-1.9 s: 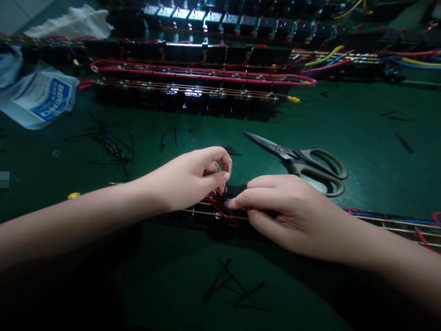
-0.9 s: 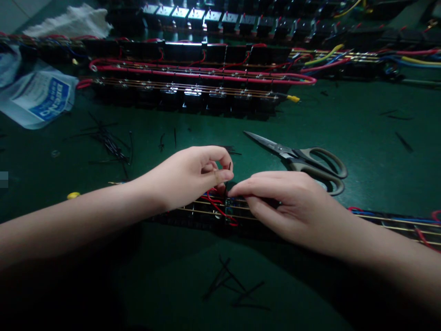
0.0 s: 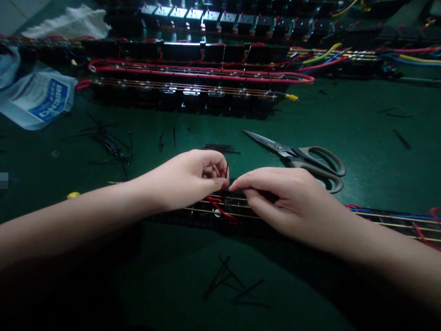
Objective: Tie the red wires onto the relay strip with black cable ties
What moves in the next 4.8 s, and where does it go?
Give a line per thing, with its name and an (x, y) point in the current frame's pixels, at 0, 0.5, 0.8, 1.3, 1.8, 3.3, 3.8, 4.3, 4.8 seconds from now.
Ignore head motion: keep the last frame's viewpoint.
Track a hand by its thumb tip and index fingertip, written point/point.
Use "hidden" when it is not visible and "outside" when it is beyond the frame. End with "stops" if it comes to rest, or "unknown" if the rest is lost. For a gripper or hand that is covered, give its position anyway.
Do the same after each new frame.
black cable tie: (227, 173) (225, 171) (226, 171) (226, 173) (226, 173) (229, 172) (228, 171) (228, 172) (225, 182)
left hand: (226, 182)/(227, 185) (226, 179)/(225, 184) (227, 181)/(226, 184) (225, 181)/(224, 186) (227, 182)/(224, 186) (230, 180)/(225, 186) (230, 180)/(225, 187) (230, 178)/(225, 187) (233, 176)/(221, 174)
right hand: (248, 189)/(231, 195) (247, 190)/(232, 196) (246, 191)/(229, 197) (243, 195)/(227, 200) (245, 194)/(231, 201) (244, 194)/(226, 198) (245, 192)/(227, 196) (244, 191)/(227, 196) (246, 190)/(239, 203)

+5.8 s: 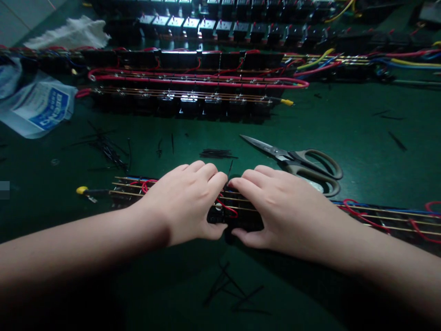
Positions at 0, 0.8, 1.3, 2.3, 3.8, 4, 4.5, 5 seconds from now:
left hand: (221, 213)/(217, 192) (225, 206)/(216, 187) (224, 205)/(217, 186) (227, 207)/(219, 186) (222, 206)/(223, 183) stops
right hand: (239, 223)/(239, 198) (234, 211)/(242, 196) (237, 210)/(238, 191) (238, 211)/(240, 192) (232, 208)/(241, 192) stops

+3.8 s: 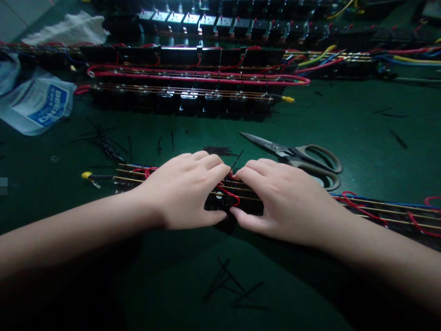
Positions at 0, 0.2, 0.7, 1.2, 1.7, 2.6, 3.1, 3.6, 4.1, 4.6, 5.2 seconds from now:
left hand: (222, 203)/(223, 180) (222, 205)/(222, 181) (221, 203)/(222, 179) (222, 203)/(223, 180) (223, 202)/(222, 179) (216, 279)/(199, 274) (226, 262)/(217, 266) (223, 181)/(219, 182) (223, 178)/(218, 182) (215, 171)/(225, 168) (213, 172)/(223, 173)
right hand: (233, 204)/(241, 189) (233, 205)/(242, 190) (233, 205)/(244, 192) (231, 204)/(243, 189) (231, 210)/(241, 191) (233, 210)/(239, 189) (233, 212)/(238, 188) (243, 183)/(238, 182) (249, 177)/(238, 179) (245, 186)/(238, 184) (266, 175)/(253, 182)

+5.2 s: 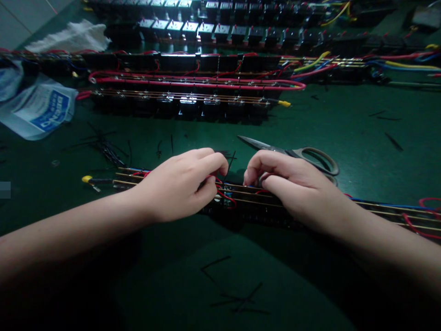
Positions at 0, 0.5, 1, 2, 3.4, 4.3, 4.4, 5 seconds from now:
black relay strip with red wires: (245, 200) (245, 202) (244, 203) (243, 202) (245, 204) (247, 210) (247, 210) (247, 228)
left hand: (212, 176)/(222, 177) (212, 179)/(221, 177) (225, 189)/(232, 184) (226, 189)/(226, 191) (221, 205)/(228, 164) (191, 211)/(230, 185) (186, 212)/(223, 183) (177, 215)/(218, 188)
right hand: (264, 178)/(251, 185) (264, 175)/(253, 183) (260, 188)/(245, 187) (257, 191)/(249, 199) (253, 221)/(250, 195) (260, 233)/(250, 203) (262, 234)/(247, 199) (288, 223)/(249, 197)

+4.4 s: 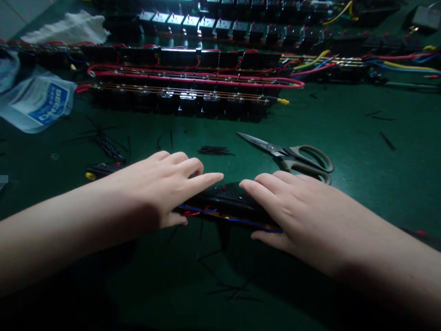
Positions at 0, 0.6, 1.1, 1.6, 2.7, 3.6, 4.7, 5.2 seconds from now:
black relay strip with red wires: (244, 204) (244, 221) (243, 215) (237, 192) (232, 198) stops
left hand: (185, 205)/(221, 178) (176, 208)/(217, 183) (205, 206)/(190, 217) (203, 171)/(195, 178) (198, 169)/(199, 179) (141, 132)/(135, 136) (208, 165)/(209, 169) (218, 174)/(214, 178)
right hand: (259, 228)/(245, 194) (283, 217)/(246, 191) (252, 200)/(259, 208) (239, 202)/(236, 169) (230, 205)/(229, 187) (232, 205)/(230, 186) (234, 198)/(230, 185) (236, 190)/(231, 185)

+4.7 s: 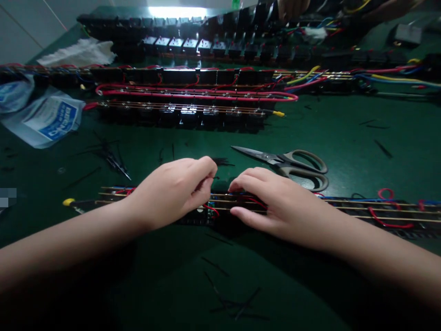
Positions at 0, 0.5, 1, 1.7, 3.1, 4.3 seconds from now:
black cable tie: hidden hidden (229, 191) (236, 173) (217, 176) (215, 193)
left hand: (208, 178)/(209, 181) (217, 187)/(214, 190) (217, 186)/(219, 188) (217, 183)/(212, 187) (186, 189)/(186, 192) (185, 179)/(191, 184)
right hand: (233, 209)/(230, 196) (236, 202)/(230, 197) (240, 191)/(237, 193) (252, 165)/(256, 164) (243, 162)/(246, 163) (233, 203)/(227, 205)

